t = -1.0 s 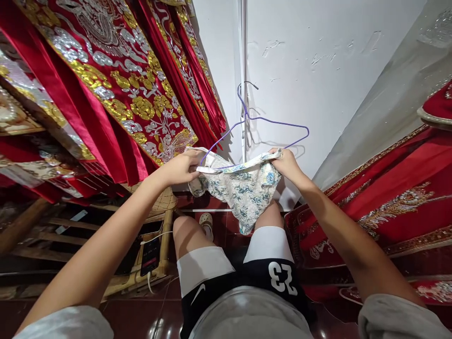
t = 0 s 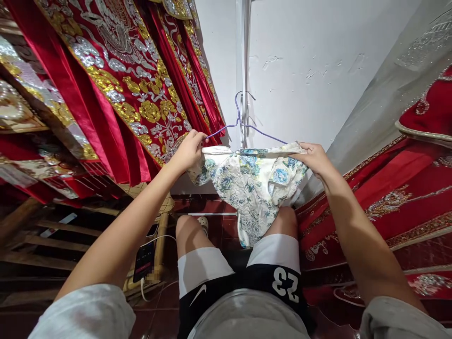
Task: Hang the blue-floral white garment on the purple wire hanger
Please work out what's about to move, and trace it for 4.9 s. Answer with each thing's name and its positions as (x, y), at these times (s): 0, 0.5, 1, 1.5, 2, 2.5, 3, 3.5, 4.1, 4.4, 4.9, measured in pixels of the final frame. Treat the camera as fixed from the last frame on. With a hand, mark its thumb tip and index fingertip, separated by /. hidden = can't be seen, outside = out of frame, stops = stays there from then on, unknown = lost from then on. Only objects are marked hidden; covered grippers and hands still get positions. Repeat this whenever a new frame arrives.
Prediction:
blue-floral white garment: (251, 184) (254, 181) (255, 173) (246, 238) (226, 181) (237, 178) (226, 183) (242, 175) (243, 179) (237, 170) (251, 187)
purple wire hanger: (244, 138) (243, 136) (241, 128) (229, 177) (260, 138) (239, 140) stops
left hand: (201, 144)/(207, 142) (216, 133)/(220, 131) (211, 131)/(214, 132) (244, 164)/(237, 162) unknown

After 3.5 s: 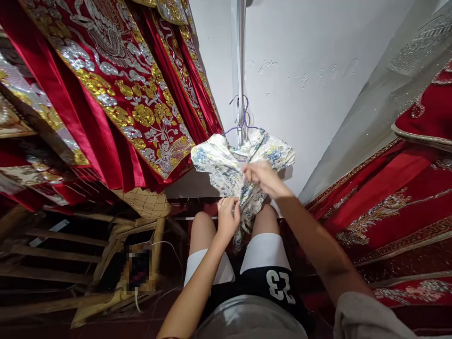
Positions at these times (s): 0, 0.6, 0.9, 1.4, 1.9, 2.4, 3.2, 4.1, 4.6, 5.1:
blue-floral white garment: (240, 179) (240, 184) (234, 174) (250, 190) (247, 210) (236, 207) (231, 193) (249, 184) (242, 175) (256, 174)
purple wire hanger: (242, 136) (242, 136) (242, 136) (242, 136) (242, 136) (242, 136) (254, 143) (253, 136) (250, 129) (250, 119)
left hand: (238, 203)/(241, 206) (240, 143)/(242, 146) (180, 136)/(183, 140) (226, 194)/(227, 196) (252, 181)/(256, 185) (223, 209)/(210, 214) (205, 149)/(215, 141) (206, 139)/(209, 142) (206, 145)/(207, 148) (213, 144)/(208, 132)
right hand: (240, 165)/(242, 172) (240, 146)/(241, 155) (241, 178)/(242, 186) (256, 202)/(258, 211) (253, 191)/(256, 192) (247, 168)/(240, 160) (263, 177)/(251, 161) unknown

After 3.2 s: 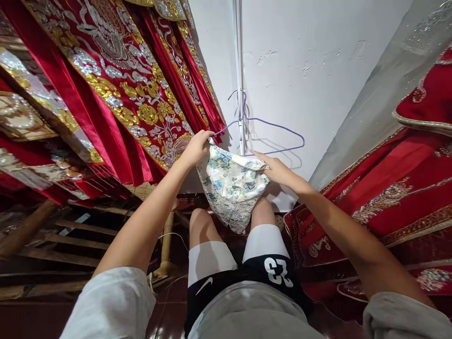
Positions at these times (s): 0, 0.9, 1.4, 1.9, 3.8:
blue-floral white garment: (233, 186) (251, 178) (244, 169) (257, 168) (229, 200)
purple wire hanger: (251, 137) (250, 129) (247, 121) (247, 112) hidden
left hand: (207, 145)/(217, 137) (207, 135)/(210, 138) (207, 140)/(209, 144) (214, 139)/(209, 127) unknown

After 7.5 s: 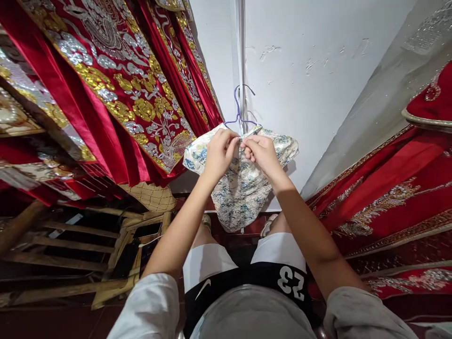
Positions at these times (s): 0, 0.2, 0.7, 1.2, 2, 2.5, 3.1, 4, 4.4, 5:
blue-floral white garment: (240, 177) (240, 174) (251, 177) (250, 203) (238, 185) (250, 178) (253, 172) (216, 222) (241, 179) (239, 175)
purple wire hanger: (240, 127) (240, 127) (240, 127) (240, 127) (249, 140) (245, 134) (239, 115) (240, 172) (252, 127) (244, 136)
left hand: (239, 140)/(240, 140) (226, 122)/(225, 127) (206, 182)/(209, 186) (249, 176)/(251, 173) (203, 170)/(199, 170) (202, 142)/(207, 137) (228, 105)/(226, 98) (233, 124)/(234, 129) (201, 125)/(200, 125) (214, 164)/(212, 165)
right hand: (240, 138)/(241, 148) (238, 153)/(242, 161) (255, 195)/(254, 202) (242, 182)/(240, 183) (263, 157)/(265, 160) (282, 144)/(285, 141) (257, 115)/(248, 122) (257, 152)/(253, 157) (271, 115)/(269, 124) (242, 177)/(241, 173)

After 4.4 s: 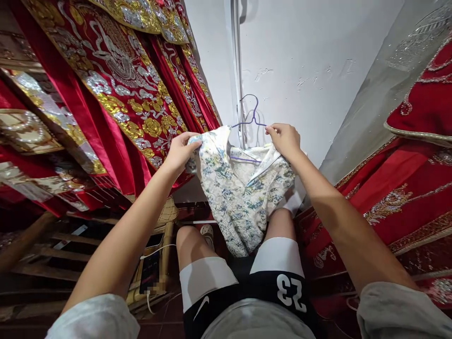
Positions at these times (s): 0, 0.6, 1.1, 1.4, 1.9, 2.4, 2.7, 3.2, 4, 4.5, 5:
blue-floral white garment: (242, 188) (240, 184) (241, 186) (245, 183) (245, 181) (243, 188) (244, 187) (248, 182) (253, 217) (253, 200) (239, 198)
purple wire hanger: (251, 139) (240, 146) stops
left hand: (202, 139)/(202, 139) (215, 174)/(213, 175) (240, 205)/(236, 197) (246, 201)/(245, 199) (247, 212)/(248, 216) (241, 153)/(244, 151) (233, 143)/(234, 147) (202, 172)/(202, 178) (240, 205)/(241, 214) (243, 197)/(241, 192) (207, 192)/(204, 197)
right hand: (268, 128)/(267, 136) (242, 187)/(242, 182) (244, 202)/(243, 203) (247, 199)/(241, 192) (256, 151)/(248, 148) (245, 150)/(249, 148) (247, 159)/(253, 159) (256, 198)/(253, 188) (255, 186)/(255, 183) (242, 173)/(247, 171) (251, 161)/(255, 164)

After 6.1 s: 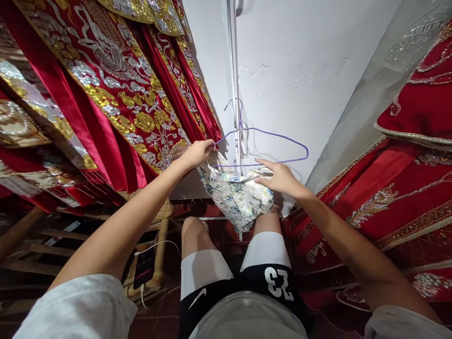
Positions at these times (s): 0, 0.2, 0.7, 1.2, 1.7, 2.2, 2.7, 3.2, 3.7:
blue-floral white garment: (239, 196) (247, 187) (252, 185) (264, 212) (212, 208) (203, 212) (219, 205) (242, 175) (234, 184)
purple wire hanger: (251, 148) (247, 142) (240, 144) (246, 168) (202, 176) (210, 172) (220, 170) (226, 137) (229, 148)
left hand: (212, 149)/(215, 152) (209, 150)/(211, 154) (223, 137)/(224, 136) (245, 147)/(236, 154) (206, 165)/(201, 172) (206, 159)/(204, 164) (223, 152)/(220, 158) (230, 111)/(232, 118) (234, 129)/(232, 128)
right hand: (259, 176)/(257, 159) (282, 155)/(290, 138) (264, 141)/(260, 148) (255, 199)/(253, 201) (240, 162)/(240, 148) (236, 167)/(237, 154) (258, 166)/(247, 155) (246, 171)/(238, 167) (233, 178)/(240, 194)

